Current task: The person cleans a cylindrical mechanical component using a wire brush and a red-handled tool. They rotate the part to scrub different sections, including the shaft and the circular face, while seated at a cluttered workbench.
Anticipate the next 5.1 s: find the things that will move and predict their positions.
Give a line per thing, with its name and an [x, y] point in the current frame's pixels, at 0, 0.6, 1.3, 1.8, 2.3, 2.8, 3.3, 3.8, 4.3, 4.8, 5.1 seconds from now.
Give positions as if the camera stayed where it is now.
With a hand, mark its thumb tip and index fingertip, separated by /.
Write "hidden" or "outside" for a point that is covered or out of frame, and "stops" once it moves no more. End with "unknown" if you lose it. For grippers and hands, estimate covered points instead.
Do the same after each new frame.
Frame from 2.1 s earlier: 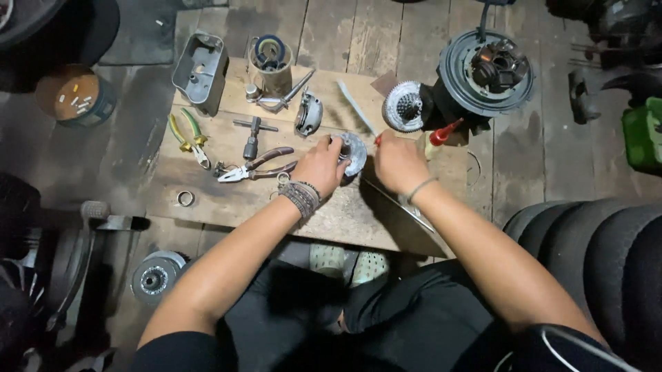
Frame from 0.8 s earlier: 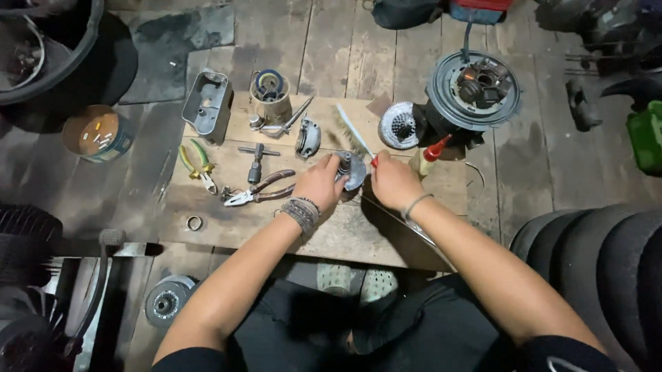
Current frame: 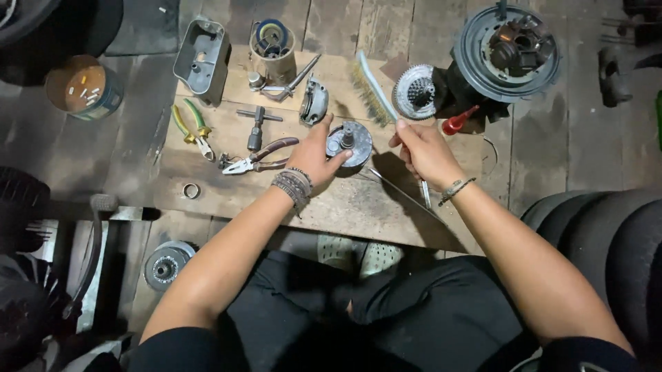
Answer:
wire brush with red handle: [388, 109] [398, 107] [386, 114] [396, 112] [393, 111] [389, 109] [385, 119] [377, 130] [380, 121] [387, 112] [375, 120]
left hand: [349, 149]/[331, 115] [350, 158]/[324, 131] [350, 156]/[328, 141] [352, 158]/[327, 141] [352, 163]/[328, 137] [348, 161]/[330, 135] [347, 152]/[326, 134] [350, 153]/[327, 136] [349, 149]/[325, 136] [350, 144]/[324, 137] [348, 142]/[322, 136]
right hand: [403, 122]/[396, 146] [408, 121]/[401, 143] [395, 124]/[402, 144] [408, 124]/[412, 150] [406, 119]/[404, 147] [403, 123]/[399, 144] [398, 130]/[394, 159] [391, 138]/[394, 164] [391, 127]/[392, 155] [397, 123]/[403, 141] [387, 129]/[384, 152]

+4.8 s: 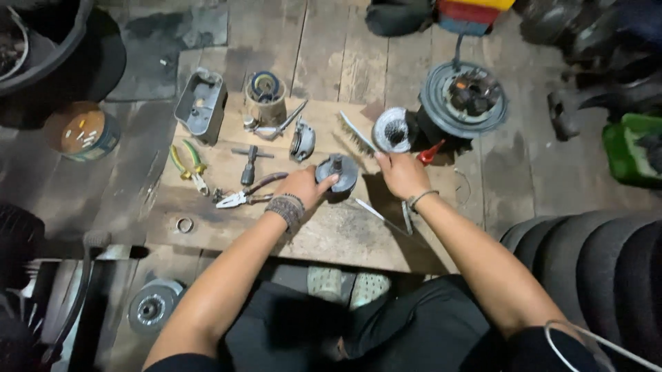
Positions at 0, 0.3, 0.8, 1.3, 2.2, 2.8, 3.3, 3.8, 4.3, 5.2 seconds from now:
wire brush with red handle: [370, 146] [360, 153] [366, 148] [372, 141] [374, 143] [359, 159] [356, 152] [371, 142] [368, 141] [358, 150]
left hand: [338, 174]/[314, 169] [336, 173]/[312, 168] [336, 179]/[312, 173] [334, 180]/[311, 173] [334, 178]/[313, 168] [336, 183]/[316, 168] stops
right hand: [379, 154]/[386, 171] [370, 160]/[370, 182] [374, 157]/[381, 176] [382, 151]/[382, 173] [385, 151]/[385, 171] [369, 163]/[371, 187] [368, 159]/[374, 174] [382, 152]/[391, 169] [382, 150]/[380, 172] [372, 159]/[377, 182]

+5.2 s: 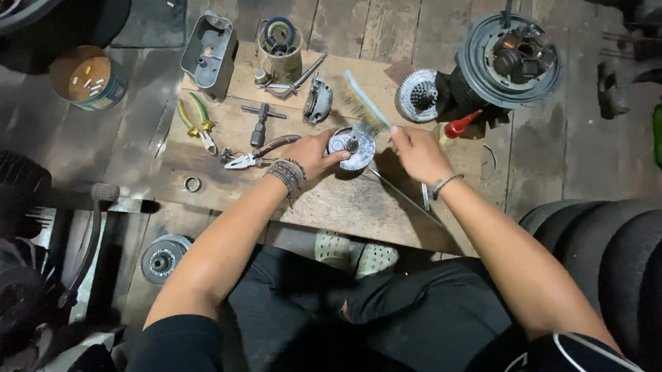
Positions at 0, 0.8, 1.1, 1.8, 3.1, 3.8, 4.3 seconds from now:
metal crankshaft with connecting rod: [351, 149] [347, 138] [346, 136] [354, 146] [354, 141] [348, 138] [357, 151]
wire brush with red handle: [380, 116] [397, 108] [389, 108] [398, 112] [398, 105] [378, 147] [361, 114]
left hand: [347, 153]/[333, 132] [341, 137]/[322, 134] [340, 137]/[323, 143] [351, 147]/[330, 130] [357, 168]/[329, 131] [355, 162]/[323, 134] [352, 174]/[333, 138]
right hand: [395, 127]/[397, 153] [408, 121]/[401, 146] [401, 121]/[391, 142] [401, 126]/[401, 146] [394, 124]/[406, 136] [393, 164]/[401, 154] [344, 166]/[377, 129]

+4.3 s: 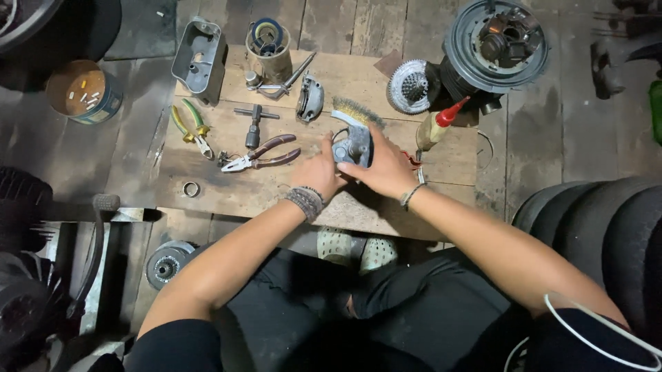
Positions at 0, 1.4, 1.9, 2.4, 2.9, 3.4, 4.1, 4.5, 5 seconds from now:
metal crankshaft with connecting rod: [352, 148] [354, 130] [357, 134] [357, 143] [351, 152] [354, 151] [354, 156] stops
left hand: [349, 171]/[328, 137] [338, 153]/[338, 159] [336, 151]/[336, 163] [334, 148]/[351, 161] [332, 143]/[353, 162] [335, 142]/[352, 160] [338, 143]/[354, 167] stops
right hand: [339, 164]/[370, 125] [357, 158]/[369, 94] [354, 170]/[371, 97] [352, 180]/[365, 98] [355, 184]/[356, 106] [354, 183]/[358, 108] [355, 186]/[359, 114] stops

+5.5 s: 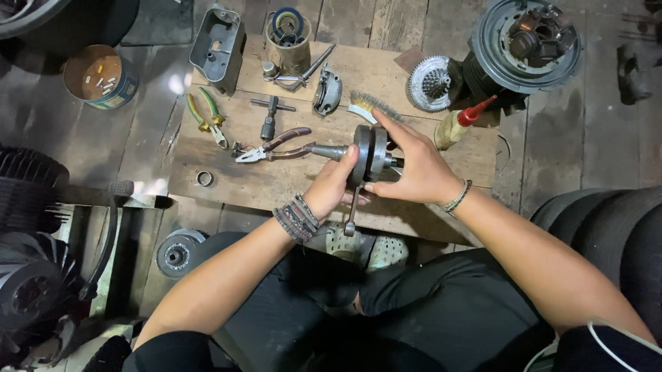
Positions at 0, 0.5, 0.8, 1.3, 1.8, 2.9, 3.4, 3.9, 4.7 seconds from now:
metal crankshaft with connecting rod: [368, 156] [373, 151] [373, 148] [357, 147] [373, 147] [374, 145] [370, 156] [351, 154] [355, 145]
wire brush with red handle: [372, 111] [372, 111] [372, 111] [372, 111] [372, 111] [372, 111] [372, 111] [394, 135] [409, 137]
left hand: [354, 144]/[364, 162] [341, 138]/[373, 159] [350, 150]/[368, 168] [326, 140]/[364, 158] [348, 161]/[355, 165] [357, 158]/[356, 150] [362, 157]/[355, 169] [360, 161]/[335, 161] [359, 169]/[336, 139]
right hand: [370, 186]/[373, 107] [375, 177]/[376, 110] [376, 158]/[378, 130] [370, 144]/[373, 132] [375, 177]/[375, 123] [370, 173]/[377, 126] [356, 180]/[371, 142] [391, 143]/[395, 132] [400, 143]/[409, 153]

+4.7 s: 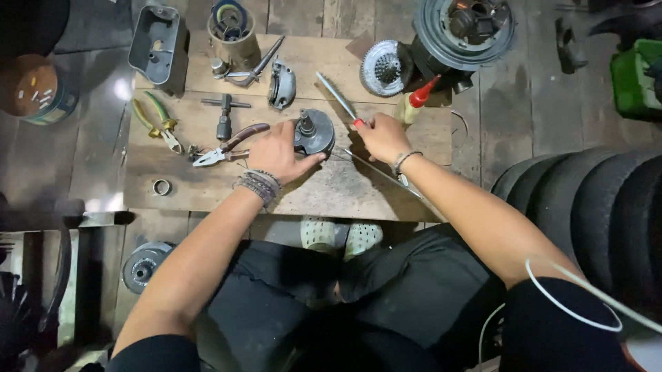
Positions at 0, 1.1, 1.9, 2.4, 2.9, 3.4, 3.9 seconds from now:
metal crankshaft with connecting rod: [312, 133] [309, 135] [307, 134] [307, 133] [309, 134] [309, 147] [306, 148]
wire brush with red handle: [349, 109] [329, 96] [328, 101] [326, 106] [337, 101] [350, 83] [353, 85]
left hand: [320, 156]/[293, 129] [318, 159]/[290, 131] [312, 157]/[288, 132] [313, 159]/[289, 131] [313, 159]/[289, 131] [310, 178]/[296, 135] [308, 176]/[292, 136]
right hand: [356, 127]/[366, 136] [348, 109]/[350, 130] [349, 111]/[351, 133] [346, 115]/[352, 138] [353, 112]/[358, 132] [362, 100]/[371, 119] [361, 100]/[373, 119]

